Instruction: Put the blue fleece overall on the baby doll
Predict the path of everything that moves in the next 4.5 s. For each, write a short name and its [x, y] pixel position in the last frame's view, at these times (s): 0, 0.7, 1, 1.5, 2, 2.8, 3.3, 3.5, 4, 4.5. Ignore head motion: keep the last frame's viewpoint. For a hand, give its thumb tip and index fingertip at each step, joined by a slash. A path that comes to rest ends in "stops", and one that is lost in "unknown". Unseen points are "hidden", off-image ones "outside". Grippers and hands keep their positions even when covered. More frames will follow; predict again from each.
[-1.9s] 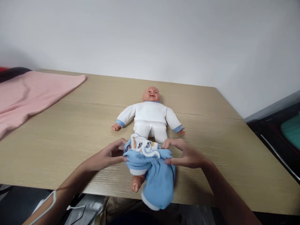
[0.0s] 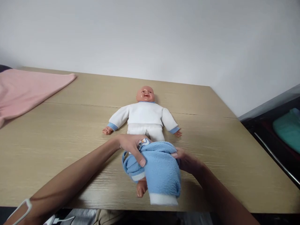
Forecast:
blue fleece overall: [154, 166] [151, 161] [150, 160] [155, 174] [160, 180] [154, 169] [152, 163] [154, 163] [145, 161] [146, 158]
left hand: [143, 167]/[150, 159] [149, 155]/[144, 152] [142, 168]/[143, 158] [158, 173]/[154, 165] [152, 176]/[160, 158] [152, 168]/[163, 152] [158, 170]/[157, 156] [157, 174]/[156, 151] [127, 163]/[126, 151] [128, 155]/[129, 153]

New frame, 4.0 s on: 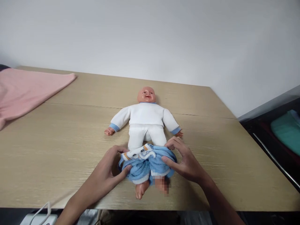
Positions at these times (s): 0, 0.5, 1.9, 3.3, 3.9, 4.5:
blue fleece overall: [148, 162] [149, 159] [148, 154] [147, 144] [144, 143] [144, 143]
left hand: [130, 164]/[129, 152] [131, 156]/[131, 154] [131, 148]/[132, 149] [133, 128]/[131, 130] [129, 121]/[131, 125] [131, 121]/[128, 122]
right hand: [163, 155]/[166, 152] [162, 139]/[162, 137] [164, 134]/[162, 132] [163, 127]/[164, 130] [163, 126]/[160, 128] [160, 124]/[161, 123]

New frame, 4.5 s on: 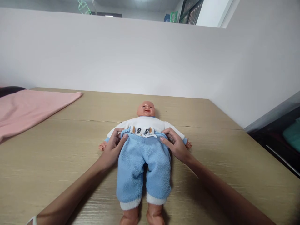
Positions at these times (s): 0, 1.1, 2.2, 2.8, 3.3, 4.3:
right hand: [160, 137]/[162, 137] [163, 132]/[161, 134] [160, 131]/[162, 133] [164, 137]/[166, 140] [166, 132]/[165, 133] [164, 138]/[164, 140]

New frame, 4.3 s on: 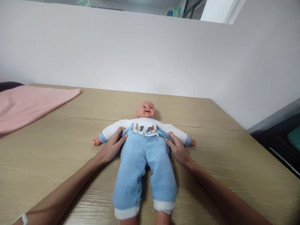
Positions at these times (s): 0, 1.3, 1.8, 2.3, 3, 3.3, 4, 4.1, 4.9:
left hand: [128, 134]/[130, 136] [131, 139]/[130, 141] unknown

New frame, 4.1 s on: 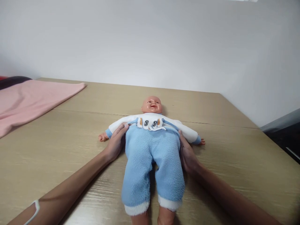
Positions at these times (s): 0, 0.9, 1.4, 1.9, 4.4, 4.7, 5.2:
left hand: [130, 123]/[133, 126] [127, 124]/[127, 125] [127, 129]/[128, 131] [118, 134]/[119, 131] unknown
right hand: [177, 129]/[170, 129] [128, 118]/[123, 116] [122, 116]/[116, 114] [137, 118]/[123, 117] [148, 114]/[148, 115] [148, 114]/[150, 116] [150, 117]/[155, 120]

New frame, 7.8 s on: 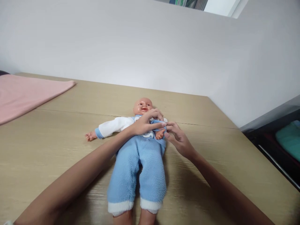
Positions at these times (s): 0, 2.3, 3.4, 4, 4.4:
left hand: [166, 124]/[162, 124] [156, 116]/[158, 116] [160, 118]/[157, 119] [152, 119]/[153, 120] [125, 133]/[123, 134]
right hand: [164, 134]/[160, 131] [158, 120]/[157, 117] [163, 127]/[160, 122] [164, 129]/[163, 127] [165, 133]/[165, 135]

